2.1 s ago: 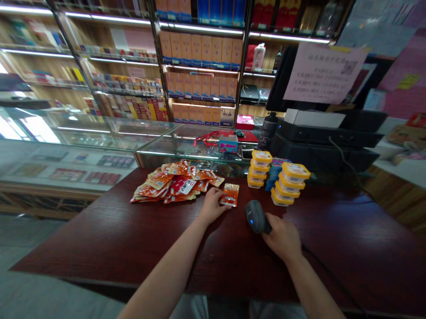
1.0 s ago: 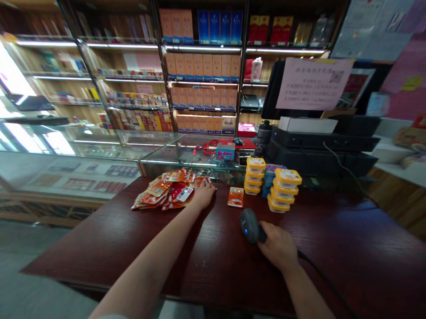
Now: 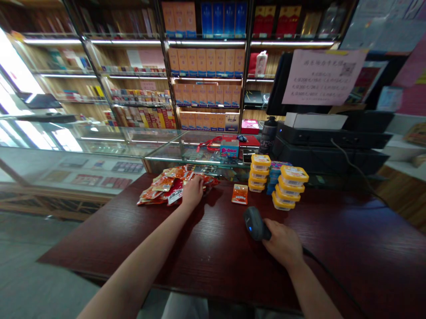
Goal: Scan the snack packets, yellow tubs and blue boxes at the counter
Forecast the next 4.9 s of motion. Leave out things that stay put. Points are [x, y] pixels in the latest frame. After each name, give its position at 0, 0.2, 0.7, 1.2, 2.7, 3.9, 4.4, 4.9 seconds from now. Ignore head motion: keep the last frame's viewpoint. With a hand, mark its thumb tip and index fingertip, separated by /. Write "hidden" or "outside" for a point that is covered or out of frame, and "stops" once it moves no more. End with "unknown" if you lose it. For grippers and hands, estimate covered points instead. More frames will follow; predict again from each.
orange snack packet: [207, 181] [207, 178] [215, 187] [217, 196] [217, 187] [258, 202] stops
left hand: [202, 181]/[202, 182] [197, 178]/[197, 179] [213, 192]/[208, 192] [213, 202]/[215, 197] [217, 197]/[214, 200] [224, 194]/[224, 185] [211, 171]/[207, 172] [208, 186]/[204, 185]

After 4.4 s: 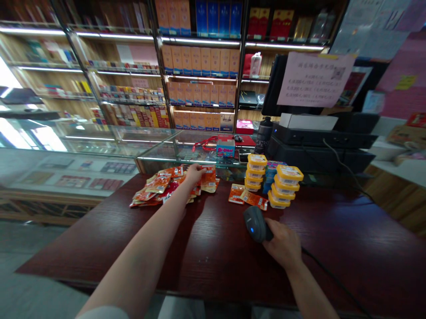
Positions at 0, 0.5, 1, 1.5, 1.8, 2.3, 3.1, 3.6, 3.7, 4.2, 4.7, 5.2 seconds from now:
gray handheld barcode scanner: [256, 224] [256, 226] [248, 219] [229, 210] [230, 209] [238, 231] [241, 226] [241, 226] [241, 226] [241, 225] [222, 212] [223, 216]
orange snack packet: [208, 174] [209, 181] [211, 187] [207, 188] [207, 187] [212, 188] [237, 188] stops
orange snack packet: hidden hidden hidden hidden hidden hidden [212, 181] [216, 184] [214, 185] [202, 190] [203, 193] [203, 194]
left hand: [207, 171]/[203, 172] [205, 186]/[200, 186] [213, 195]/[210, 196] [212, 197]/[208, 195] [212, 196]/[208, 195] [214, 194]/[213, 196] [217, 191]/[221, 187] [212, 184]/[214, 186] [207, 183]/[209, 183] [198, 189]/[192, 187] [193, 189]/[192, 191] [193, 189]/[191, 191]
right hand: [266, 233]/[262, 223] [266, 236]/[261, 224] [250, 232]/[248, 221] [219, 221]/[226, 224] [222, 222]/[226, 219] [250, 240]/[243, 226] [250, 235]/[246, 224] [251, 236]/[246, 223] [251, 235]/[246, 223] [249, 234]/[246, 223] [219, 227]/[219, 214] [219, 230]/[219, 220]

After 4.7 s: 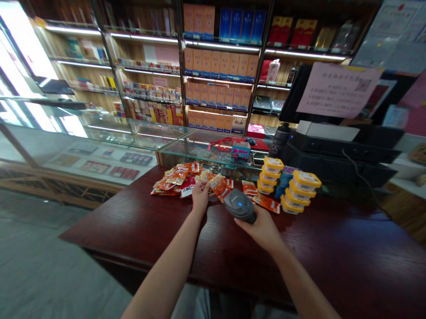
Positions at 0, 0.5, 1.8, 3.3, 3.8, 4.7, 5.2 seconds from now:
gray handheld barcode scanner: [240, 206] [241, 210] [254, 226] [248, 226] [231, 212] [251, 230] [250, 230]
orange snack packet: [220, 188] [220, 189] [264, 198] stops
orange snack packet: hidden hidden hidden [214, 182] [216, 185] [226, 190] [247, 185]
left hand: [212, 182]/[209, 185] [212, 183]/[209, 185] [242, 191]/[245, 192] [206, 180]/[207, 182] [208, 182]/[208, 185] [216, 185]/[216, 187] [244, 186]/[244, 182]
right hand: [237, 219]/[236, 207] [237, 222]/[236, 213] [264, 237]/[259, 224] [255, 237]/[250, 227] [232, 225]/[232, 214] [262, 240]/[256, 227] [262, 241]/[256, 228]

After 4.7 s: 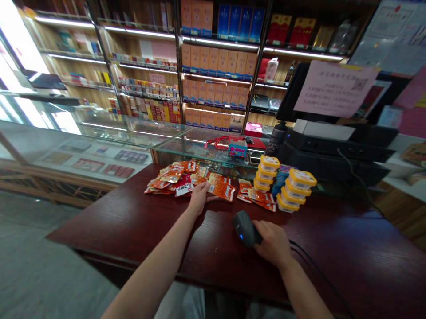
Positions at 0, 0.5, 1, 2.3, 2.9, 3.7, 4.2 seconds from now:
gray handheld barcode scanner: [246, 229] [246, 229] [246, 229] [246, 229] [233, 208] [243, 222] [246, 227]
orange snack packet: [222, 189] [243, 184] stops
orange snack packet: hidden hidden hidden [213, 170] [212, 180] [214, 185] [237, 175]
left hand: [212, 184]/[211, 186] [240, 185]/[240, 181] [215, 177]/[213, 176] [210, 166]/[210, 168] [204, 176]/[200, 177] [205, 180]/[202, 182] [234, 178]/[233, 180]
right hand: [257, 239]/[251, 226] [257, 240]/[251, 227] [256, 239]/[251, 226] [257, 238]/[251, 227] [230, 225]/[231, 212] [248, 235]/[248, 227] [257, 238]/[251, 224]

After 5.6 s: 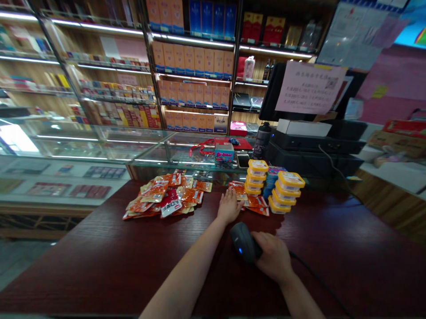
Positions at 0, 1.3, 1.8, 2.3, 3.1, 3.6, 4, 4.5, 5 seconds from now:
gray handheld barcode scanner: [245, 243] [242, 245] [243, 245] [239, 232] [224, 219] [225, 219] [219, 211] [215, 209] [236, 235]
orange snack packet: hidden [198, 184] [197, 167] [198, 196] [200, 198] [201, 197] stops
left hand: [243, 201]/[235, 190] [197, 192]/[201, 185] [191, 168]/[190, 167] [206, 202]/[196, 194] [206, 205]/[201, 196] [206, 206]/[200, 194] [206, 205]/[202, 195] [206, 205]/[201, 196] [204, 203]/[203, 198]
right hand: [257, 251]/[249, 240] [256, 253]/[247, 242] [257, 252]/[247, 243] [244, 245]/[240, 234] [218, 235]/[217, 224] [219, 233]/[219, 225] [215, 225]/[216, 220] [213, 224]/[216, 218] [248, 245]/[240, 231]

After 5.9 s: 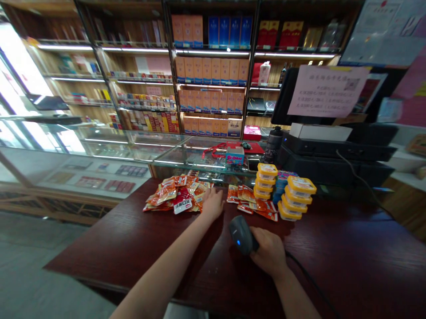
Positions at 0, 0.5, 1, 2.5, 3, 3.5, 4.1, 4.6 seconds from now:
gray handheld barcode scanner: [243, 235] [242, 236] [237, 235] [239, 235] [239, 238] [239, 238] [241, 244] [240, 246]
orange snack packet: hidden [210, 214] [208, 209] [211, 209] [231, 198] [239, 193] [235, 196] [235, 196]
left hand: [224, 202]/[223, 197] [208, 207]/[209, 189] [197, 199]/[198, 198] [203, 202]/[203, 195] [224, 189]/[222, 185] [234, 195]/[233, 187] [179, 189]/[180, 184] [169, 194]/[161, 193]
right hand: [251, 245]/[246, 232] [250, 245]/[246, 232] [245, 245]/[240, 233] [247, 246]/[244, 234] [247, 245]/[243, 234] [247, 247]/[243, 234] [250, 251]/[244, 240] [253, 253]/[244, 240]

